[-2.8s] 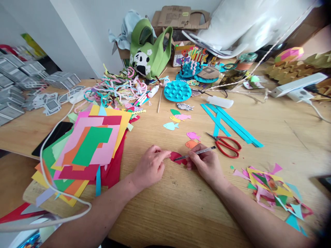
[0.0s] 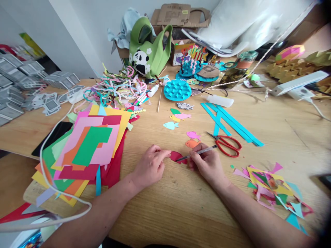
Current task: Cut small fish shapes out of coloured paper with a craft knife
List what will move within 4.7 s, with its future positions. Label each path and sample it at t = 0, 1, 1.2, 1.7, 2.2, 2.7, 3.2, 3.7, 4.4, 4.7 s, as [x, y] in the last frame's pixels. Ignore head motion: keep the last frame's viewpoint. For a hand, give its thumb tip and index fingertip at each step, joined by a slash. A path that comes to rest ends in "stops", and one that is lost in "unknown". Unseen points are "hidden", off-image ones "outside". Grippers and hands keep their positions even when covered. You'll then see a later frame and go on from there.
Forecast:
grey pen with black tip: [197, 153] [197, 153] [196, 153] [197, 153] [197, 153] [213, 150] [189, 162] [210, 163] [213, 155] [210, 156]
dark red paper fish: [177, 157] [177, 157] [177, 157] [177, 157] [177, 157] [177, 157] [176, 157] [189, 157] [197, 160] [197, 160]
left hand: [160, 160]/[174, 153] [160, 160]/[174, 152] [160, 160]/[174, 152] [160, 160]/[174, 152] [160, 160]/[174, 152] [160, 160]/[174, 153] [158, 160]/[172, 152] [157, 157]/[170, 151] [155, 151]/[167, 148] [154, 149]/[165, 146]
right hand: [189, 153]/[194, 155] [189, 153]/[195, 155] [189, 153]/[194, 155] [189, 153]/[194, 155] [188, 153]/[194, 155] [207, 148]/[204, 147] [185, 164]/[176, 165] [202, 165]/[192, 162] [203, 158]/[197, 149] [199, 159]/[194, 151]

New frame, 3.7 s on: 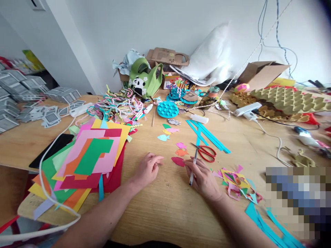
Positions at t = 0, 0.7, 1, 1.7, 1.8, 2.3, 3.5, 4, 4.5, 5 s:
grey pen with black tip: [194, 166] [196, 161] [194, 161] [187, 161] [178, 152] [173, 137] [170, 135] [172, 135] [176, 139] [177, 148]
yellow paper fish: [167, 132] [167, 132] [167, 132] [167, 132] [167, 132] [167, 132] [161, 140] [163, 142] [167, 148] [168, 154]
light blue paper fish: [163, 137] [163, 137] [163, 137] [163, 137] [163, 137] [163, 137] [166, 141] [167, 148] [172, 158] [172, 164]
left hand: [153, 165]/[164, 159] [152, 159]/[162, 156] [151, 157]/[160, 155] [150, 155]/[158, 153] [150, 155]/[158, 153] [151, 156]/[159, 153] [171, 155]/[169, 145] [165, 156]/[168, 152] [168, 165]/[170, 161] [170, 166]/[172, 162]
right hand: [188, 168]/[181, 166] [189, 163]/[184, 156] [187, 164]/[182, 158] [179, 164]/[175, 157] [172, 158]/[168, 150] [168, 145]/[167, 143] [172, 138]/[166, 135] [171, 139]/[166, 135] [176, 144]/[169, 139] [176, 153]/[168, 152]

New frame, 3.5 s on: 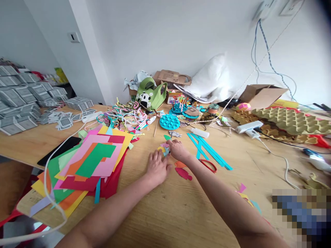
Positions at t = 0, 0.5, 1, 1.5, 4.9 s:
grey pen with black tip: [170, 145] [173, 146] [177, 151] [177, 160] [152, 187]
yellow paper fish: [161, 149] [163, 151] [165, 157] [166, 162] [150, 177]
light blue paper fish: [167, 152] [167, 158] [171, 168] [170, 180] [170, 180]
left hand: [170, 165]/[169, 155] [164, 167]/[168, 162] [166, 175]/[168, 172] [168, 176]/[170, 173] unknown
right hand: [172, 149]/[167, 145] [172, 149]/[166, 145] [176, 155]/[169, 150] [175, 164]/[167, 162] [166, 194]/[158, 184]

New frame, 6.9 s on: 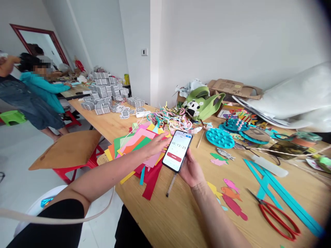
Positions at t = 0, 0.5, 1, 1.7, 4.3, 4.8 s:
grey pen with black tip: [172, 183] [172, 183] [172, 183] [172, 183] [172, 183] [183, 187]
black smartphone: [177, 151] [179, 150] [181, 149] [180, 145] [120, 134] [120, 136]
left hand: [174, 137]/[172, 134] [182, 168]/[178, 137] [182, 172]/[179, 137] [172, 164]/[173, 135] [118, 136]/[116, 132] unknown
right hand: [186, 147]/[177, 145] [192, 147]/[178, 144] [196, 147]/[179, 142] [197, 147]/[179, 141] [214, 209]/[210, 202] [174, 181]/[174, 185]

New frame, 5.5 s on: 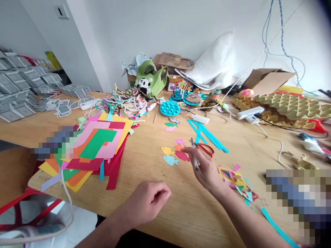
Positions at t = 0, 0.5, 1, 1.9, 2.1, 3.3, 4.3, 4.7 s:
grey pen with black tip: [194, 154] [197, 162] [196, 161] [198, 160] [199, 160] [202, 161] [197, 161] [196, 170]
light blue paper fish: [171, 161] [171, 161] [171, 161] [171, 161] [171, 161] [171, 161] [173, 151] [174, 151]
light pink paper fish: [171, 129] [171, 129] [171, 129] [171, 129] [171, 129] [171, 129] [176, 176] [176, 176]
green paper fish: [170, 125] [170, 125] [170, 125] [170, 125] [170, 125] [173, 126] [181, 170] [181, 170]
left hand: [165, 188]/[165, 197] [160, 154]/[169, 154] [172, 175]/[174, 163] [170, 143]/[172, 137] [171, 128]/[169, 123] [170, 125]/[167, 123] [171, 161]/[174, 157] [173, 165]/[177, 168]
right hand: [190, 154]/[184, 149] [191, 162]/[186, 157] [192, 163]/[185, 157] [194, 161]/[187, 154] [194, 162]/[188, 156] [197, 162]/[191, 157] [193, 164]/[186, 158] [193, 174]/[185, 173]

